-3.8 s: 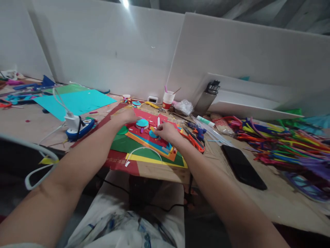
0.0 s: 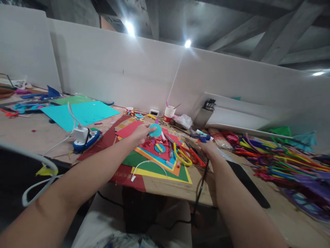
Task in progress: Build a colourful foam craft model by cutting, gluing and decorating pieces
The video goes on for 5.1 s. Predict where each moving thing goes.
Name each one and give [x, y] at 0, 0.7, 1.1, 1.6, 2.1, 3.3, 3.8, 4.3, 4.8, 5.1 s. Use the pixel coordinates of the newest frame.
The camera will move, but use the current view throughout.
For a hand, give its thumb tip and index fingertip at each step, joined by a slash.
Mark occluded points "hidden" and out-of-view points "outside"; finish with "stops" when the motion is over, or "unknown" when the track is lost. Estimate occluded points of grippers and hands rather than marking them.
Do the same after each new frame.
round turquoise foam model: [155, 130] [156, 122] [158, 123] [158, 124] [158, 126] [157, 123] stops
blue hot glue gun: hidden [191, 124] [189, 125] [189, 126] [188, 127] [204, 148] stops
left hand: [158, 127]/[156, 127] [159, 126]/[158, 122] [160, 126]/[159, 123] [160, 127]/[160, 125] [160, 128]/[160, 129] [161, 126]/[159, 121] stops

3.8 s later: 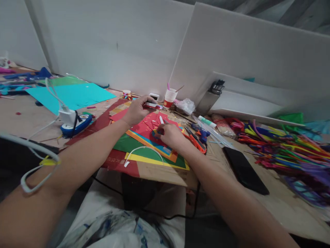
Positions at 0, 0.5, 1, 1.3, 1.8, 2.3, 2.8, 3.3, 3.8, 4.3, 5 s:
round turquoise foam model: [153, 105] [153, 105] [152, 106] [152, 106] [153, 107] [153, 107] [154, 108] [155, 109] [158, 112] [159, 114] [160, 117]
small reddish foam strip: hidden hidden hidden hidden hidden [160, 129] [160, 126] [165, 120] [173, 111] [167, 113] [167, 115]
left hand: [157, 110]/[155, 104] [157, 109]/[155, 104] [157, 110]/[156, 105] [157, 111]/[156, 105] [158, 111]/[156, 106] [158, 111]/[156, 106] [158, 112]/[157, 107] [159, 113]/[157, 107] [160, 116]/[159, 113] [160, 117]/[160, 114] [164, 117]/[161, 113]
right hand: [156, 134]/[157, 132] [157, 134]/[158, 133] [159, 132]/[159, 133] [160, 132]/[159, 133] [161, 132]/[160, 132] [160, 132]/[160, 132] [162, 128]/[160, 128] [167, 121]/[165, 121] [177, 113]/[174, 112] [172, 116]/[166, 114] [169, 117]/[168, 111]

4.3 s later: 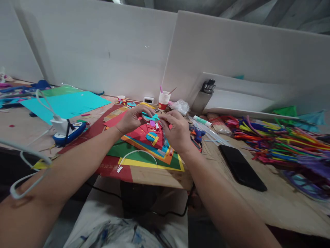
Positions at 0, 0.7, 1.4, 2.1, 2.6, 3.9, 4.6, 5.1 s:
right hand: [162, 119]/[157, 117] [161, 120]/[160, 114] [161, 119]/[160, 121] [158, 121]/[160, 121] [159, 121]/[162, 112] [168, 114]/[167, 117] stops

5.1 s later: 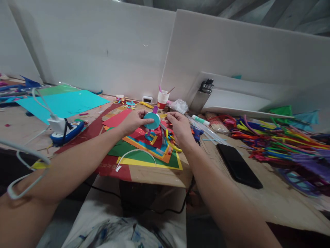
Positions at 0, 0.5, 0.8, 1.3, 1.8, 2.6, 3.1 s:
right hand: [167, 114]/[166, 115] [166, 114]/[166, 116] [167, 114]/[166, 117] [168, 115]/[166, 115] [165, 113]/[165, 117] [167, 109]/[163, 116] [161, 115]/[160, 119]

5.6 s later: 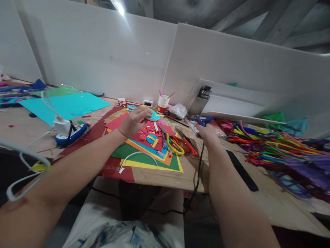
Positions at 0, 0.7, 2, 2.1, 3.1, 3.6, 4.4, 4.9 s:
round turquoise foam model: [153, 116] [152, 118] [148, 111] [148, 111] [148, 111] [147, 110] [148, 111] [141, 108]
blue hot glue gun: [202, 121] [191, 113] [181, 113] [180, 114] [177, 116] [176, 116] [177, 120] [200, 118]
left hand: [149, 119]/[152, 118] [148, 122]/[154, 117] [144, 114]/[148, 114] [144, 114]/[148, 113] [143, 115]/[147, 115] [142, 115]/[147, 116] [148, 117]/[149, 120] [142, 109]/[142, 107]
right hand: [196, 124]/[195, 123] [182, 121]/[182, 116] [175, 122]/[174, 119] [173, 123]/[173, 120] [171, 125]/[170, 119] [171, 125]/[169, 120] [170, 128]/[168, 119] [191, 123]/[193, 124]

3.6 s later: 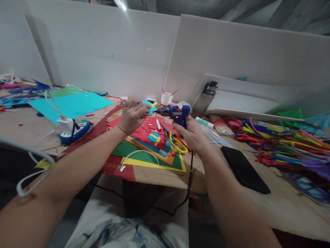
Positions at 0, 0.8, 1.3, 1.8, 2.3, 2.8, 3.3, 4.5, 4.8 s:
round turquoise foam model: [148, 107] [149, 109] [143, 105] [145, 106] [147, 109] [148, 110] [148, 111] [156, 117] [160, 120]
blue hot glue gun: [178, 113] [179, 117] [204, 115] [201, 137] stops
small yellow foam strip: [154, 136] [154, 136] [154, 136] [154, 136] [154, 136] [154, 136] [157, 132] [168, 119] [167, 120]
left hand: [144, 113]/[148, 114] [149, 114]/[150, 117] [143, 106]/[143, 104] [146, 108]/[145, 106] [147, 112]/[148, 108] [150, 112]/[148, 109] [150, 113]/[149, 109] [152, 119]/[155, 119] [156, 122]/[158, 122]
right hand: [173, 123]/[171, 117] [172, 126]/[169, 116] [195, 121]/[197, 121] [198, 128]/[201, 129] [164, 139]/[157, 141] [160, 137]/[156, 139] [163, 134]/[160, 134] [172, 122]/[171, 122] [172, 122]/[168, 123]

